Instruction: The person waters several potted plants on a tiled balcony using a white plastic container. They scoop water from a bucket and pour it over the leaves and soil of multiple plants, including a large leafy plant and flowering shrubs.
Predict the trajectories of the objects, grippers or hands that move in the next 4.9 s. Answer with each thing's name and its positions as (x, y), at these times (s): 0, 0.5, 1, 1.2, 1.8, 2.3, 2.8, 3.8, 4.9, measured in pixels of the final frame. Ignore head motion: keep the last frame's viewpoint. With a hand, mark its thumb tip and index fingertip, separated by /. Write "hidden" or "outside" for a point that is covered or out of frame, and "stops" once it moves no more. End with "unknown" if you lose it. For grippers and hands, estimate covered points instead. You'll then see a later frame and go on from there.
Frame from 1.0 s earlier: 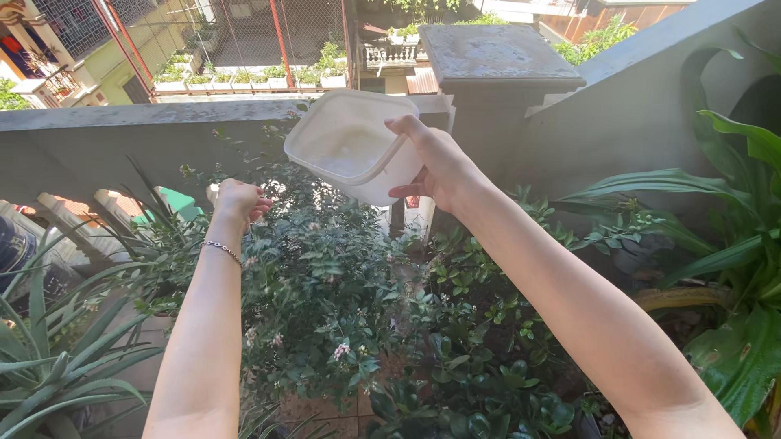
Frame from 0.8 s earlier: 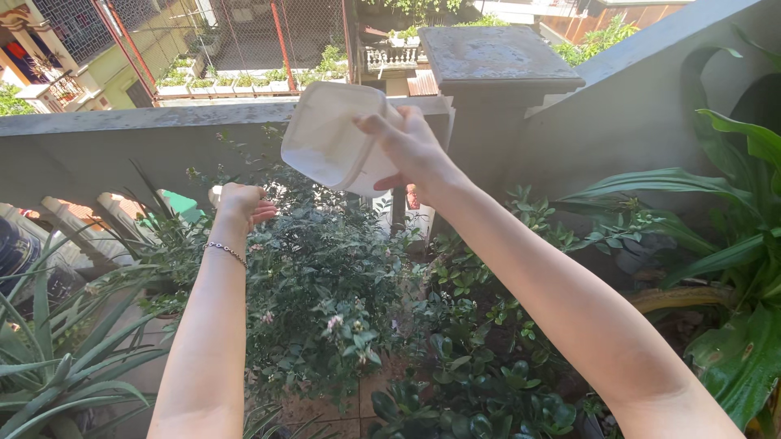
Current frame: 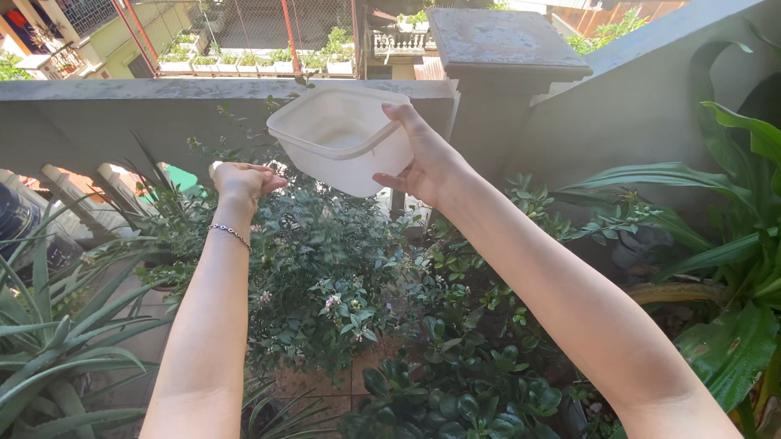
white plastic container: (342, 139) (318, 135) (338, 153) (369, 176) (405, 223) (348, 238) (208, 170) (189, 138) (157, 116)
left hand: (269, 171)/(270, 170) (260, 176)/(251, 177) (272, 174)/(279, 177) (300, 182)/(302, 183) (330, 187)/(357, 218) (304, 241)/(327, 252) (190, 172)/(200, 180) (153, 119)/(172, 138) (165, 107)/(114, 126)
right hand: (388, 106)/(385, 121) (337, 111)/(368, 109) (390, 122)/(377, 145) (421, 154)/(407, 170) (456, 225)/(438, 225) (387, 245)/(373, 239) (314, 188)/(303, 196) (272, 159)/(280, 171) (254, 172)/(259, 183)

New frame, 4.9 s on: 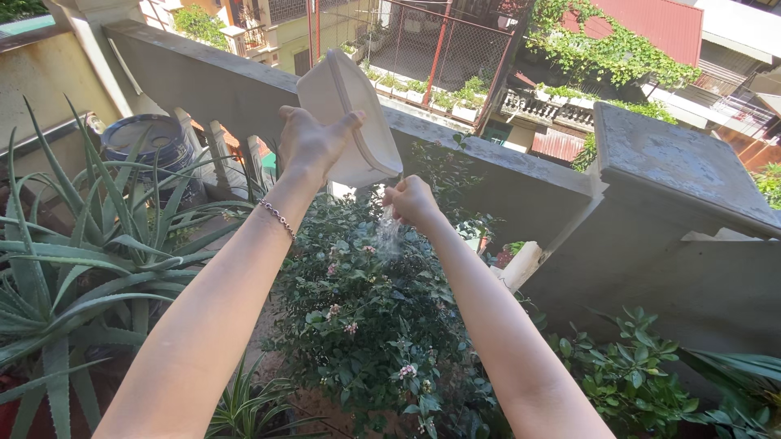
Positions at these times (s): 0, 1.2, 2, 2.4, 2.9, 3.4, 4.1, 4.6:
white plastic container: (349, 119) (447, 197) (497, 151) (547, 188) (505, 153) (523, 199) (510, 187) (510, 275)
left hand: (364, 114)/(309, 116) (418, 195)/(412, 216) (399, 166)/(402, 167) (380, 190)/(384, 192) (398, 186)/(398, 187) (369, 193)/(367, 193) (397, 181)/(398, 181) (377, 250)/(380, 240)
right hand: (390, 192)/(389, 203) (489, 204)/(478, 209) (546, 143)/(552, 155) (587, 180)/(623, 178) (517, 156)/(586, 144) (571, 195)/(580, 196) (549, 192)/(577, 196) (586, 293)/(550, 281)

